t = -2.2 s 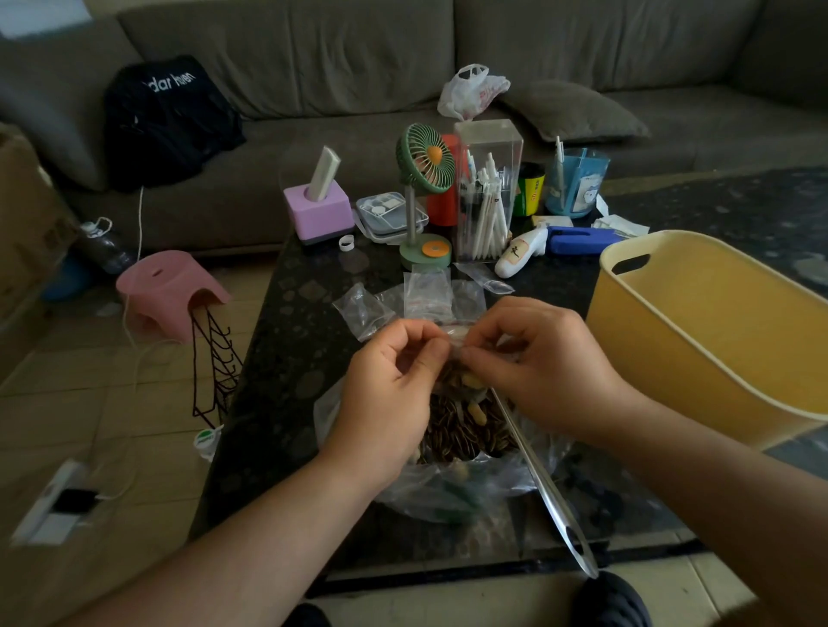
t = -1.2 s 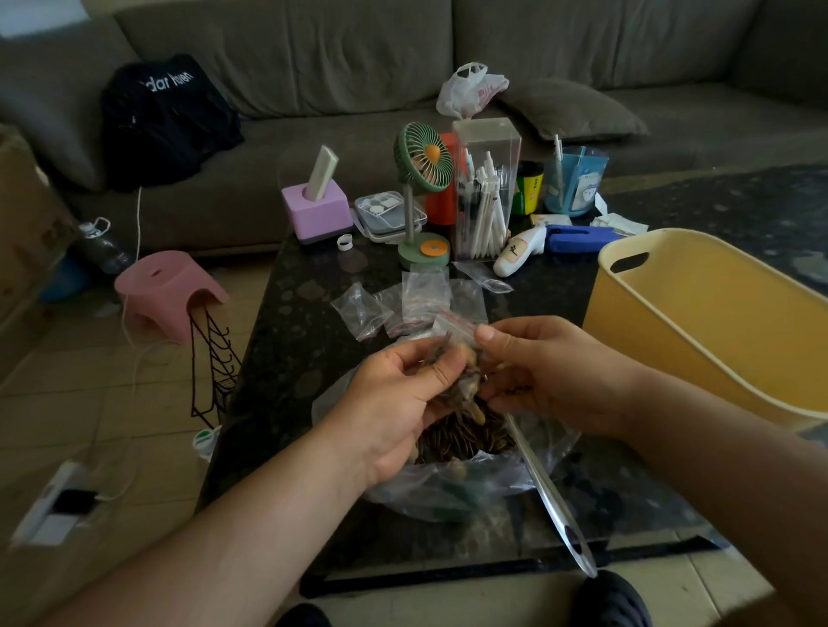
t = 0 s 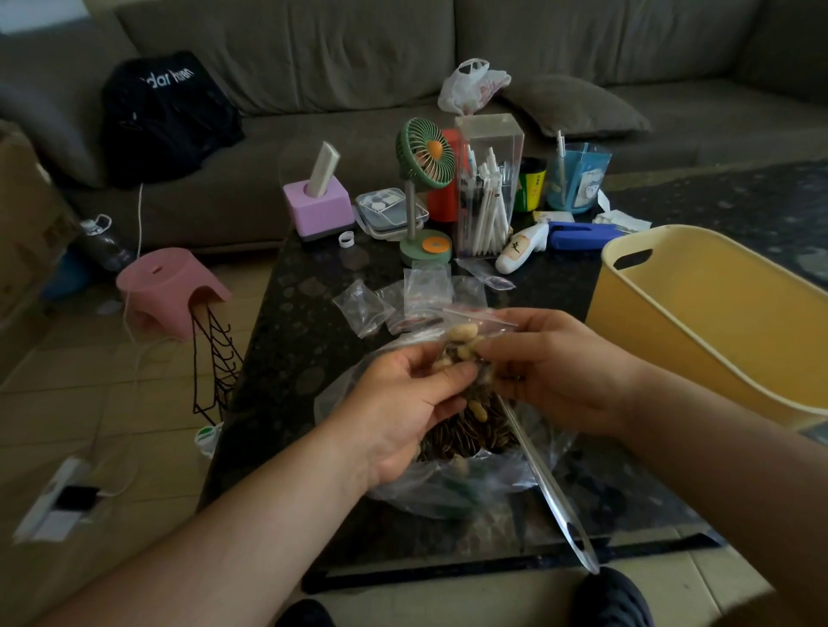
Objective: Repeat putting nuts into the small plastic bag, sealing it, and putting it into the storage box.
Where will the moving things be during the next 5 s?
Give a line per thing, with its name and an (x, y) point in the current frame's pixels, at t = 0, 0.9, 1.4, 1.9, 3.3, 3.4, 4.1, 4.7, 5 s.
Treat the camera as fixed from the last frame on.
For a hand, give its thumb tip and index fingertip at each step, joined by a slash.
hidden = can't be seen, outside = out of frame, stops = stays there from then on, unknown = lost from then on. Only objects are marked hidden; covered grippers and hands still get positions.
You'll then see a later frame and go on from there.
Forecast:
small clear zip bag of seeds and peanuts: (466, 357) (467, 369) (461, 341) (693, 210) (665, 357) (664, 359) hidden hidden hidden
small clear zip bag: (362, 308) (362, 308) (362, 308) (362, 308) (362, 308) (362, 308) (362, 308) (366, 302) (357, 283)
yellow plastic storage box: (714, 328) (714, 328) (714, 328) (714, 328) outside outside (720, 339) stops
left hand: (471, 370)/(469, 346) (449, 333)/(456, 332) (460, 333)/(465, 323) (647, 292)/(638, 305) (743, 390)/(716, 382) (747, 386)/(722, 377) (605, 290)/(602, 299) (369, 322)/(366, 324) (357, 296)/(361, 299)
right hand: (476, 351)/(455, 332) (472, 348)/(458, 341) (477, 335)/(463, 338) (720, 207)/(707, 202) (682, 349)/(661, 332) (672, 354)/(659, 345) (653, 252)/(640, 237) (434, 354)/(427, 357) (424, 331)/(417, 333)

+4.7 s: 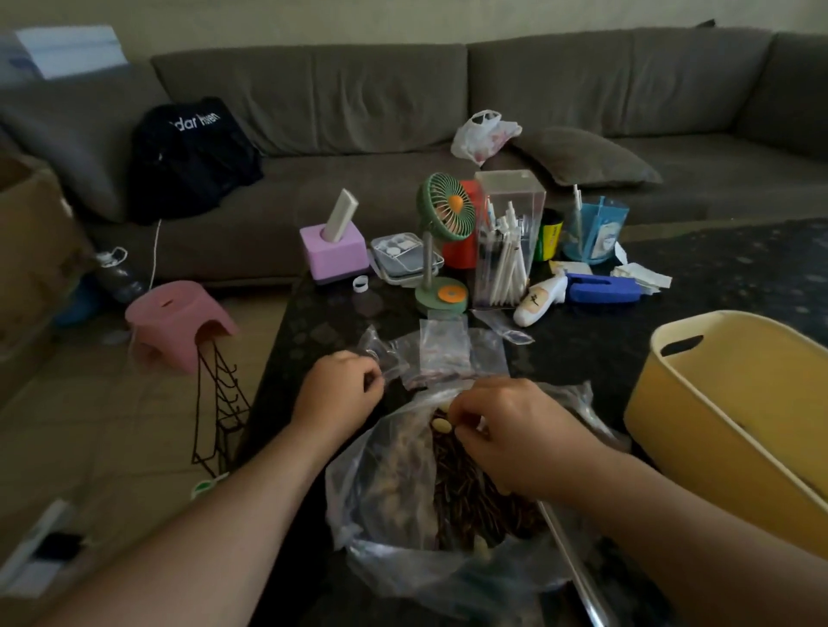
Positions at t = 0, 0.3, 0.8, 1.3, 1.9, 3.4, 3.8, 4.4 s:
small clear zip bag: (379, 353) (372, 337) (442, 378) (455, 400) (465, 436) (414, 438) (434, 437) (439, 431)
long metal spoon: (569, 556) (569, 556) (569, 556) (569, 556) (569, 556) (613, 480) (614, 434) (545, 410)
left hand: (381, 376)/(378, 377) (372, 351)/(376, 354) (437, 376)/(451, 393) (453, 403)/(442, 409) (517, 482)/(480, 388) (458, 457)/(420, 418) (478, 469)/(444, 412) (480, 462)/(448, 414)
right hand: (454, 422)/(446, 424) (444, 397)/(436, 399) (459, 379)/(448, 378) (463, 411)/(456, 384) (488, 425)/(470, 408) (555, 441)/(523, 414) (541, 408)/(525, 410) (516, 402)/(507, 402)

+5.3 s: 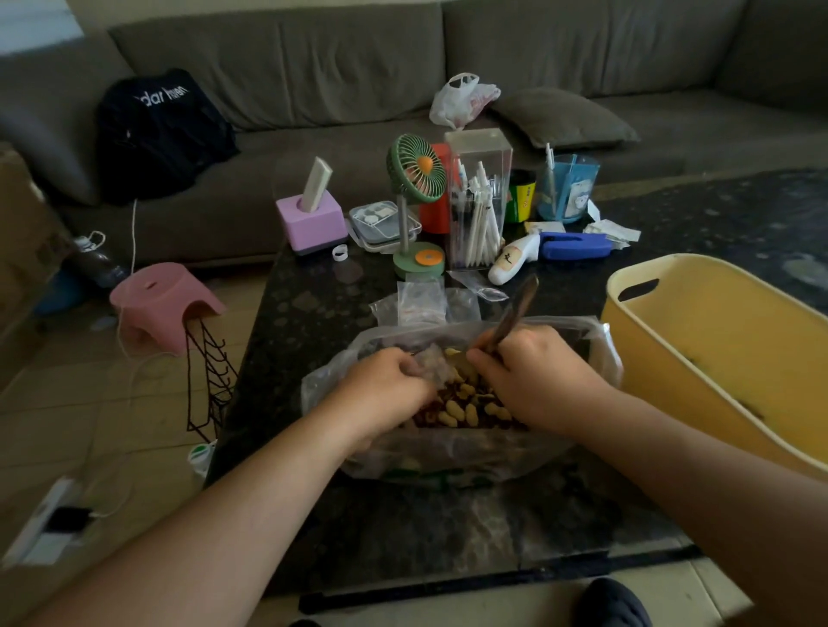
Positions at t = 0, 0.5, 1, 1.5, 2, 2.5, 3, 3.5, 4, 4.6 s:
small clear zip bag: (433, 367) (418, 356) (420, 386) (421, 384) (438, 385) (437, 378) (434, 376) (437, 372) (429, 373) (425, 371)
long metal spoon: (502, 330) (525, 304) (531, 298) (541, 288) (519, 279) (497, 283) (490, 305) (485, 330) (516, 301) (503, 318)
left hand: (430, 382)/(431, 375) (423, 379)/(425, 344) (452, 412)/(432, 353) (461, 414)/(431, 345) (478, 413)/(435, 341) (475, 400)/(446, 350) (472, 396)/(444, 356) (470, 394)/(440, 342) (458, 401)/(441, 331) (439, 387)/(432, 338)
right hand: (469, 349)/(471, 368) (481, 335)/(485, 339) (483, 333)/(484, 337) (492, 323)/(492, 330) (479, 318)/(483, 318) (466, 331)/(475, 326) (465, 346)/(466, 343) (467, 341)/(459, 340) (487, 324)/(482, 322) (490, 345)/(498, 351)

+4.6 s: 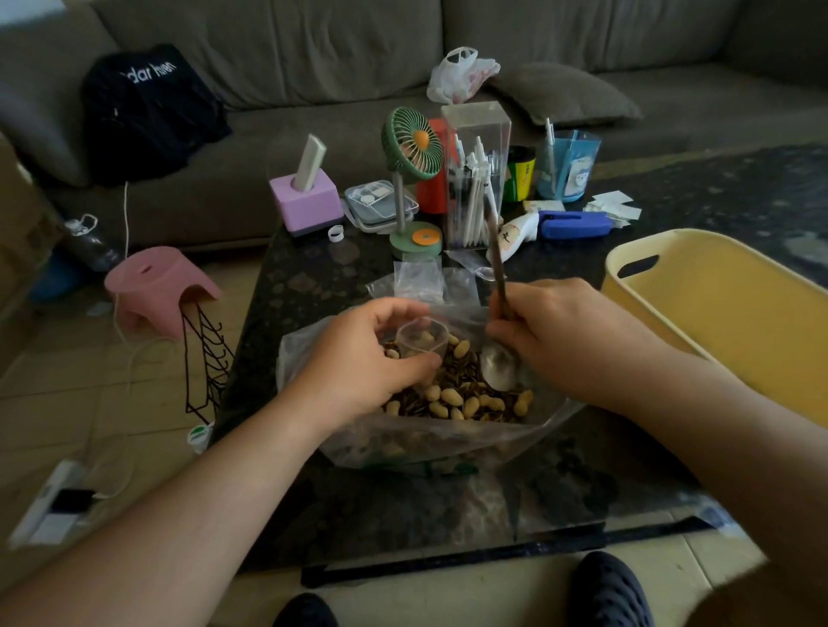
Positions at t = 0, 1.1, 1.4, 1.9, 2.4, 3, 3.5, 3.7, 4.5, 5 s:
small clear zip bag: (422, 349) (414, 371) (421, 370) (407, 357) (433, 363) (440, 353) (435, 355) (424, 350) (429, 363) (433, 370)
long metal spoon: (499, 291) (526, 313) (530, 310) (569, 267) (578, 225) (504, 273) (527, 276) (557, 264) (482, 312) (485, 313)
left hand: (435, 364)/(428, 315) (430, 374)/(422, 357) (430, 365)/(434, 355) (427, 350)/(418, 326) (458, 368)/(441, 331) (461, 352)/(446, 334) (458, 352)/(442, 335) (443, 345)/(431, 326) (438, 342)/(432, 341) (435, 365)/(428, 352)
right hand: (487, 322)/(495, 328) (487, 344)/(483, 350) (488, 337)/(483, 344) (521, 290)/(516, 294) (511, 266)/(507, 275) (476, 289)/(473, 286) (486, 288)/(476, 283) (506, 280)/(495, 276) (477, 331)/(488, 351) (481, 336)/(486, 351)

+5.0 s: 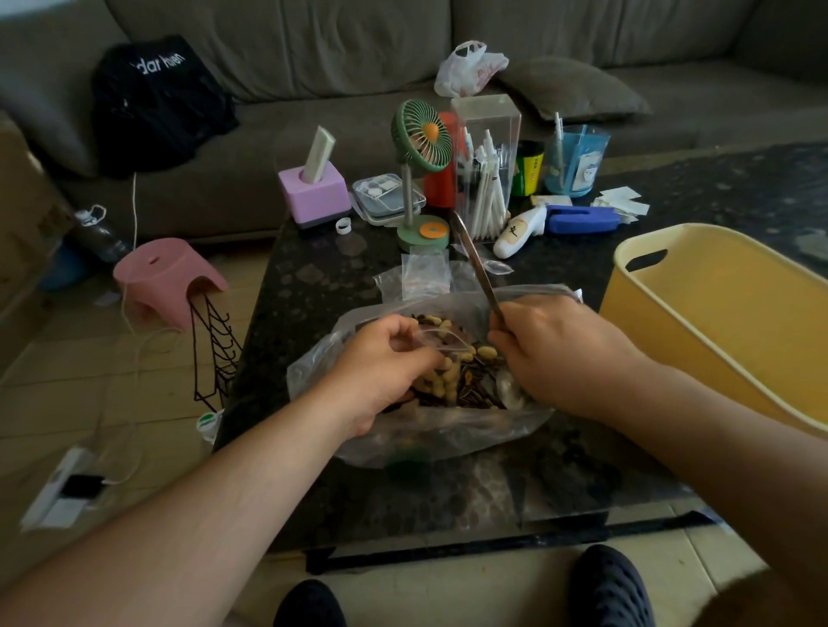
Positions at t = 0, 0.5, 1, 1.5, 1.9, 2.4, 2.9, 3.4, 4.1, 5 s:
small clear zip bag: (440, 359) (429, 363) (418, 360) (421, 354) (423, 355) (434, 365) (435, 366) (411, 366) (430, 365) (457, 344)
long metal spoon: (493, 304) (479, 308) (548, 272) (561, 273) (568, 273) (591, 235) (562, 280) (520, 407) (529, 437) (529, 437)
left hand: (442, 355)/(435, 342) (438, 358)/(433, 341) (423, 332)/(432, 329) (439, 369)/(441, 343) (443, 375)/(443, 342) (454, 393)/(459, 353) (459, 393)/(457, 350) (430, 390)/(437, 350) (451, 394)/(453, 337) (474, 371)/(468, 341)
right hand: (489, 326)/(493, 341) (474, 342)/(475, 350) (515, 298)/(511, 306) (521, 293)/(516, 300) (529, 291)/(524, 298) (529, 263)/(519, 269) (498, 297)/(489, 298) (511, 393)/(472, 363) (451, 339)/(441, 329) (472, 313)/(469, 317)

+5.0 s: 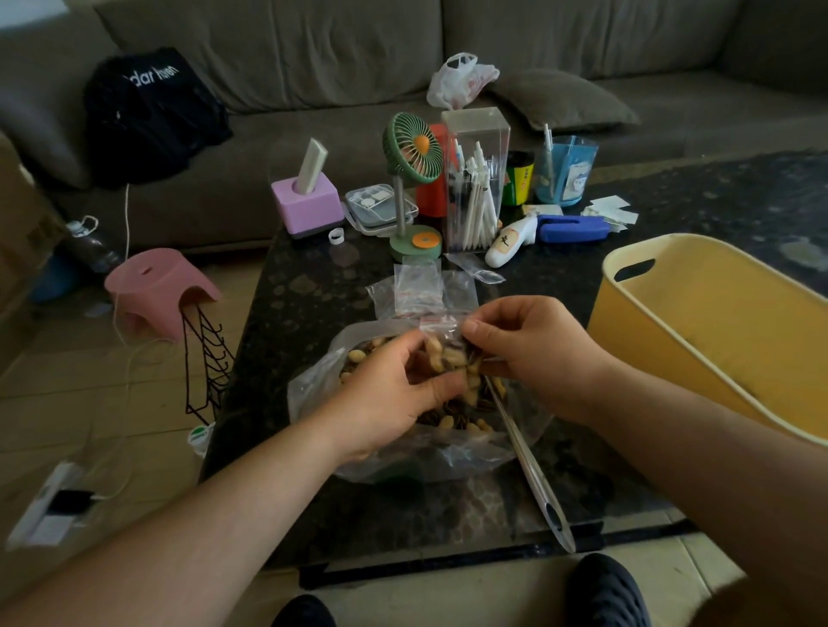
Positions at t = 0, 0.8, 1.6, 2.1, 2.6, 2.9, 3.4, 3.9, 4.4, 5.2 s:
left hand: (466, 383)/(459, 352) (458, 384)/(447, 341) (421, 324)/(431, 325) (417, 324)/(431, 327) (422, 326)/(437, 329) (421, 324)/(436, 326) (424, 329)/(438, 329) (429, 328)/(440, 326) (432, 328)/(443, 324) (437, 335)/(451, 331)
right hand: (464, 324)/(461, 329) (465, 324)/(461, 331) (475, 331)/(469, 341) (480, 333)/(471, 335) (481, 323)/(475, 330) (476, 330)/(466, 330) (474, 332)/(469, 332) (466, 330)/(461, 330) (456, 334)/(453, 329) (452, 336)/(448, 334)

